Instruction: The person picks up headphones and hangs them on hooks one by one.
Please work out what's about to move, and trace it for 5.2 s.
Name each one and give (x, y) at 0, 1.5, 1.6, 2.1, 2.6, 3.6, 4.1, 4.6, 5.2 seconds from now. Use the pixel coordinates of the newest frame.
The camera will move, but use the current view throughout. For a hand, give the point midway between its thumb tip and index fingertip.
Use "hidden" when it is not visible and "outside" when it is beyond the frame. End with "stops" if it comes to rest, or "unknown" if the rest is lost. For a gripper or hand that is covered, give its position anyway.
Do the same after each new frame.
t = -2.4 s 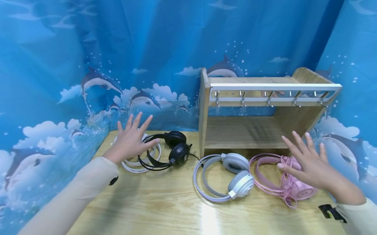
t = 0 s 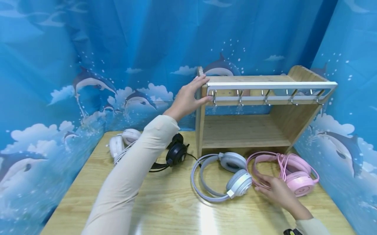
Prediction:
pink headphones: (283, 172) (288, 171) (290, 171) (292, 168) (294, 167) (299, 166) (300, 165) (307, 157) (314, 141)
right hand: (256, 182) (264, 185) (265, 184) (275, 178) (282, 174) (320, 154) (325, 146) (330, 135) (345, 116)

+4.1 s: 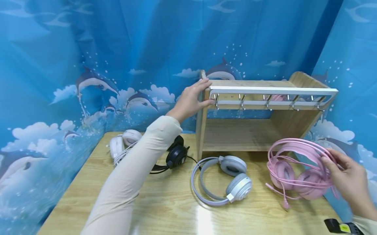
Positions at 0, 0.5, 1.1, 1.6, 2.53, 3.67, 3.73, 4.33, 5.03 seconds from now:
pink headphones: (301, 170) (307, 162) (315, 146) (314, 141) (308, 139) hidden hidden (308, 138) (308, 138)
right hand: (325, 152) (330, 140) (346, 122) (348, 118) (341, 120) unknown

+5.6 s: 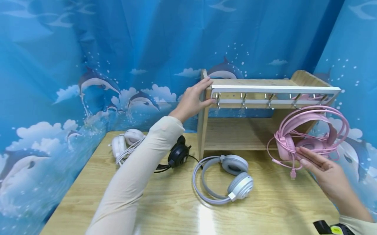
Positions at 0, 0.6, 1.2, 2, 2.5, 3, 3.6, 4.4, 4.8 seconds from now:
gray and white headphones: (223, 180) (223, 180) (223, 180) (223, 180) (223, 180) (225, 179) (223, 179) (231, 174) (235, 171)
right hand: (300, 154) (258, 163) (235, 175) (208, 187) (201, 192) (199, 195) (200, 194) (215, 187) (222, 181)

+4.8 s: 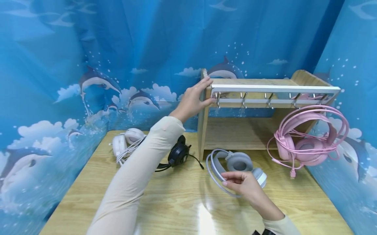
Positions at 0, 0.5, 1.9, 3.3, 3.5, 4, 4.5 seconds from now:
gray and white headphones: (235, 170) (237, 167) (248, 164) (251, 165) (252, 165) (254, 168) (260, 165)
right hand: (222, 180) (235, 168) (263, 150) (272, 162) (274, 161) (275, 159) (282, 154)

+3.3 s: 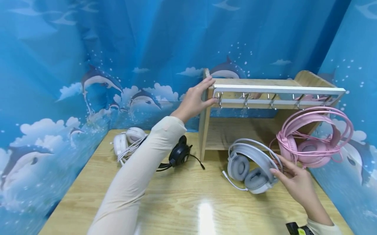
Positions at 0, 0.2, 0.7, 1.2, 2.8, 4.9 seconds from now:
gray and white headphones: (253, 166) (254, 166) (256, 169) (262, 167) (297, 142) hidden
right hand: (274, 163) (276, 163) (278, 161) (285, 156) (336, 125) unknown

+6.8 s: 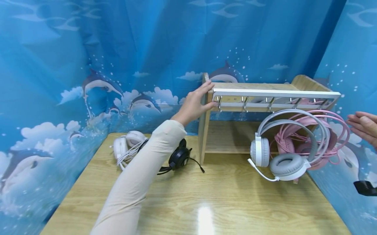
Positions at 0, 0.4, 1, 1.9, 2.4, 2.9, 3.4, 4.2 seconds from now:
left hand: (216, 93) (216, 94) (216, 93) (216, 93) (189, 102) (152, 130) (138, 152) (141, 158)
right hand: (360, 117) (356, 99) (334, 92) (325, 93) stops

